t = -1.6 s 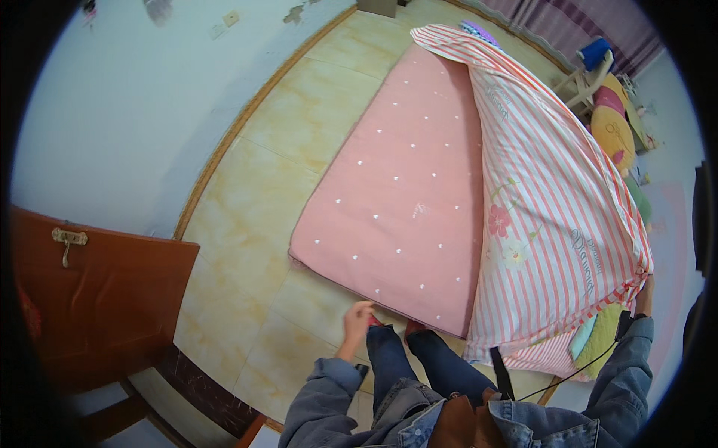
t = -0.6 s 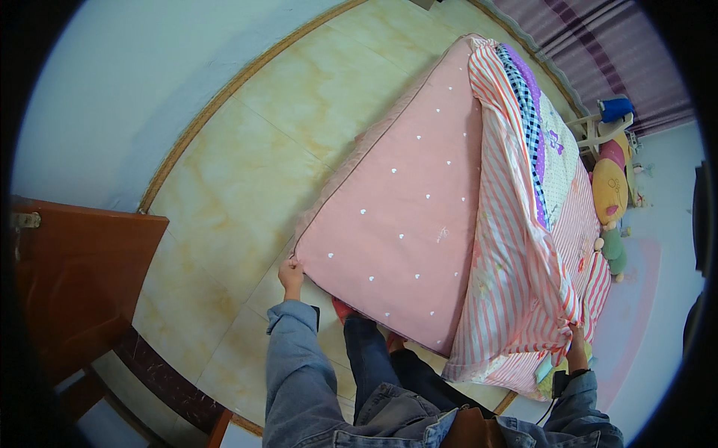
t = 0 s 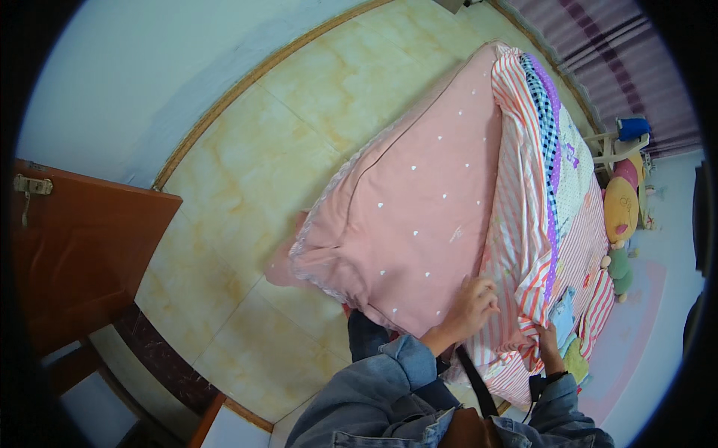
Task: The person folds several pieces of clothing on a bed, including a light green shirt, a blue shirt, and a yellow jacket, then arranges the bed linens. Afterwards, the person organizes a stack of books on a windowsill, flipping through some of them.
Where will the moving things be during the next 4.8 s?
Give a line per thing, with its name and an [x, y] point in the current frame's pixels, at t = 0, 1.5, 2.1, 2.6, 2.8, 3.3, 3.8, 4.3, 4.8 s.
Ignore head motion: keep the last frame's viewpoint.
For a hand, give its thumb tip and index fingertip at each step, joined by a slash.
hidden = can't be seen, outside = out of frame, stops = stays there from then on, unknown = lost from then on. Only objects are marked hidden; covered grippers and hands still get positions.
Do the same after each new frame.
red and white striped sheet: [518, 241] [524, 174] [512, 384] [515, 380] [518, 381] [517, 380] [596, 253] [519, 237] [519, 237]
pink bed cover with hearts: [409, 213] [481, 221] [560, 216] [593, 268] [598, 275] [545, 243] [528, 240] [406, 190] [419, 199]
navy floral mattress pad: hidden [383, 215] [413, 210] [530, 226] [532, 230] [460, 221] [410, 199] hidden hidden
left hand: [471, 294]/[470, 290] [524, 341]/[527, 336] [333, 225]/[318, 236] [548, 324]/[550, 314] [554, 330]/[563, 316] [440, 297]/[444, 280] [470, 281]/[468, 279] [237, 217]/[239, 209] [307, 261]/[300, 262]
right hand: [537, 327]/[534, 318] [530, 289]/[520, 288] [606, 328]/[606, 324] [594, 333]/[601, 321] [609, 320]/[598, 312] [607, 316]/[593, 308] [568, 329]/[561, 311] [465, 341]/[440, 335] [453, 334]/[447, 331]

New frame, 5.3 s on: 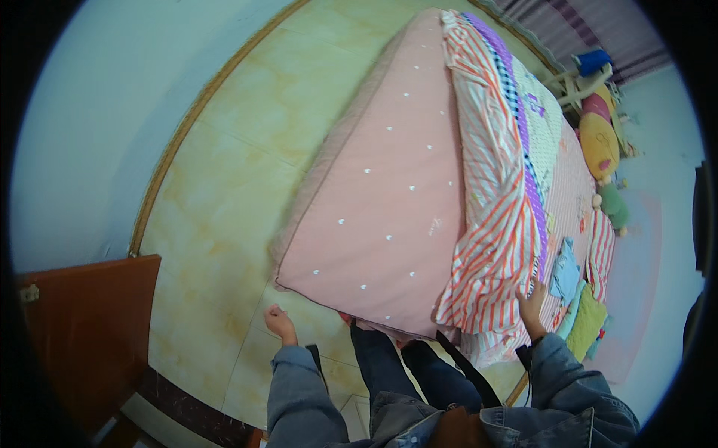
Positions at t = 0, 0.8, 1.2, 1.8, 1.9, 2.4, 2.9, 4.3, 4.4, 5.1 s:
red and white striped sheet: [496, 213] [504, 217] [401, 209] [401, 117] stops
purple and cream quilt: [533, 129] [533, 129] [532, 177] [508, 178] [504, 183] [500, 190] [488, 193] [484, 144] stops
left hand: [277, 305]/[277, 307] [475, 256]/[460, 235] [247, 286]/[234, 277] [272, 303]/[259, 292] [302, 325]/[290, 315] [335, 393]/[330, 389] [282, 383]/[282, 377] [140, 183]/[143, 189] [144, 169]/[147, 176] outside
right hand: [516, 293]/[531, 279] [510, 327]/[507, 327] [511, 327]/[513, 322] [515, 309]/[541, 291] [515, 308]/[544, 291] [535, 289]/[526, 283] [428, 357]/[421, 340] [329, 142]/[331, 142] [329, 136]/[332, 136] [367, 123]/[367, 130]

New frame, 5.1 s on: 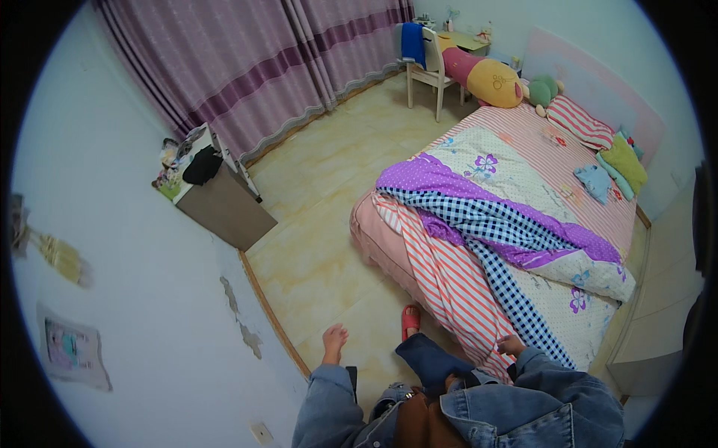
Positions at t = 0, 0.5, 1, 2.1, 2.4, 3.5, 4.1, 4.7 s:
red and white striped sheet: [449, 280] [449, 280] [445, 291] [457, 100] stops
purple and cream quilt: [505, 224] [505, 224] [505, 224] [491, 229] [491, 206] [478, 210] [503, 214] [476, 188]
left hand: [341, 325]/[342, 325] [354, 234]/[356, 239] [384, 218]/[383, 226] [392, 196]/[388, 199] [391, 175]/[397, 178] [344, 135]/[365, 132] [374, 155]/[378, 153] [314, 160]/[321, 161]
right hand: [498, 347]/[499, 346] [466, 286]/[465, 284] [420, 367]/[422, 371] [390, 309]/[395, 311] [403, 297]/[403, 302] [523, 239]/[520, 247] [527, 225]/[532, 233] [433, 160]/[436, 163]

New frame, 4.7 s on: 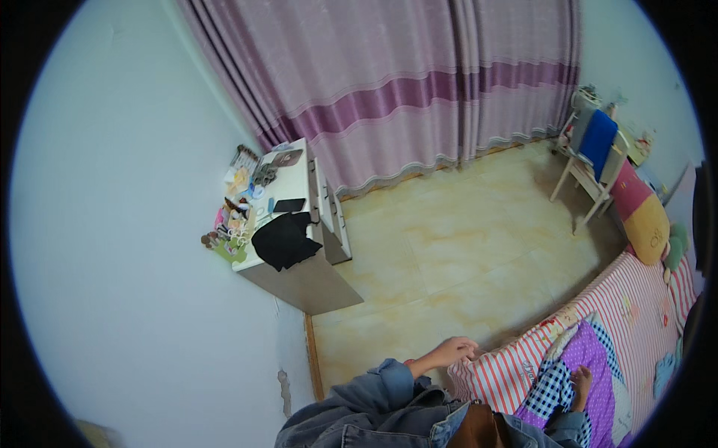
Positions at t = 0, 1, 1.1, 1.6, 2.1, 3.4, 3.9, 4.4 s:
purple curtain panel: [522, 67] [522, 67] [522, 67] [522, 67] [498, 28] [579, 39] [525, 25] [525, 25]
left hand: [470, 348]/[476, 347] [425, 194]/[428, 196] [427, 188]/[431, 191] [427, 108]/[427, 107] [480, 46]/[467, 35] [571, 48]/[570, 45] [518, 43]/[519, 43] [493, 34]/[490, 41]
right hand: [579, 368]/[578, 366] [555, 216]/[555, 213] [561, 226]/[558, 225] [634, 144]/[639, 138] [533, 65]/[532, 63] [566, 59]/[566, 61] [540, 43]/[538, 41] [520, 43]/[518, 42]

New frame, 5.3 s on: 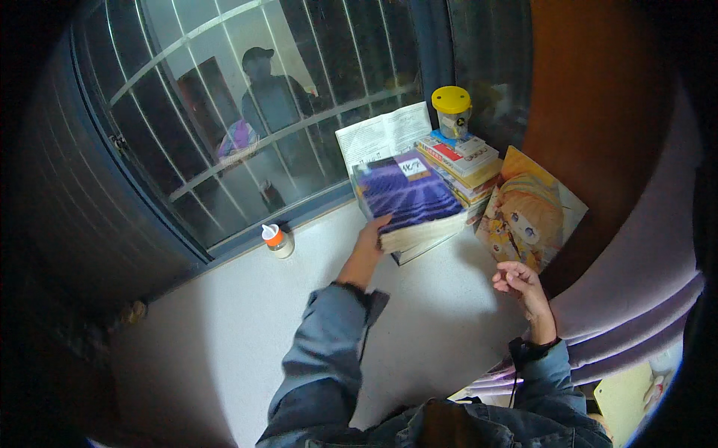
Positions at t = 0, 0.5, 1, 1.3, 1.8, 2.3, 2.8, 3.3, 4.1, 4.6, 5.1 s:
books with dark purple top cover: [407, 195] [304, 329] [299, 398] stops
books with tan top cover: hidden [411, 197] [411, 197] [411, 197] [410, 194] [407, 194] [410, 193] [414, 188] [245, 335] [252, 364] [253, 364]
left hand: [387, 215]/[390, 213] [266, 360]/[273, 355] [233, 406]/[224, 397] [240, 390]/[235, 380] [239, 389]/[239, 382] [247, 386]/[247, 380] [248, 393]/[249, 386] [252, 395]/[252, 386] [223, 363]/[229, 346] [227, 384]/[218, 376] [226, 383]/[220, 376]
right hand: [507, 273]/[499, 267] [455, 256]/[449, 254] [431, 223]/[432, 235] [441, 219]/[437, 238] [444, 214]/[438, 232] [441, 215]/[438, 227] [444, 214]/[440, 219] [438, 210]/[437, 213] [308, 376]/[297, 356] [425, 235]/[427, 243] [435, 225]/[429, 237]

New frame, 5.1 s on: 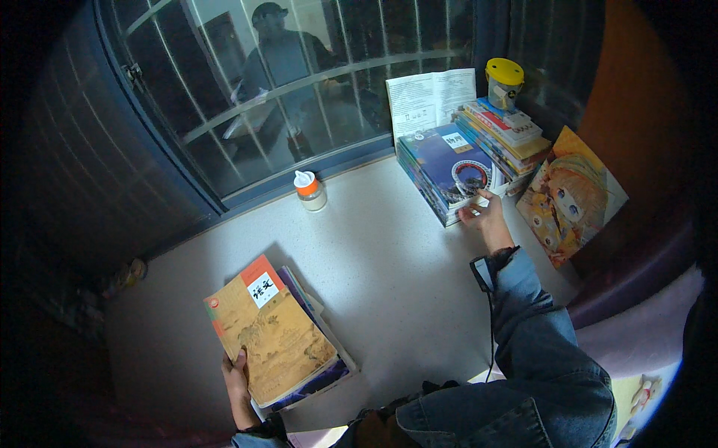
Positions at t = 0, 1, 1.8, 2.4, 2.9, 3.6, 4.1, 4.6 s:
books with tan top cover: [270, 330] [271, 332] [271, 334] [271, 331] [277, 293] stops
books with blue ring-picture cover: [453, 165] [447, 153] [449, 158] [451, 195] [365, 246] [253, 343] stops
books with lavender top cover: hidden hidden hidden [436, 143] [436, 143] [453, 175] [455, 170] [457, 169]
left hand: [240, 353]/[233, 345] [239, 354]/[230, 344] [240, 356]/[229, 347] [240, 352]/[231, 342] [303, 351]/[310, 313] [219, 372]/[224, 360] [222, 365]/[223, 358] [223, 363]/[221, 356]
right hand: [481, 190]/[470, 203] [463, 178]/[451, 194] [445, 186]/[437, 201] [473, 226]/[468, 225] [416, 299]/[408, 285] [464, 207]/[458, 211] [472, 196]/[471, 206] [468, 187]/[465, 188]

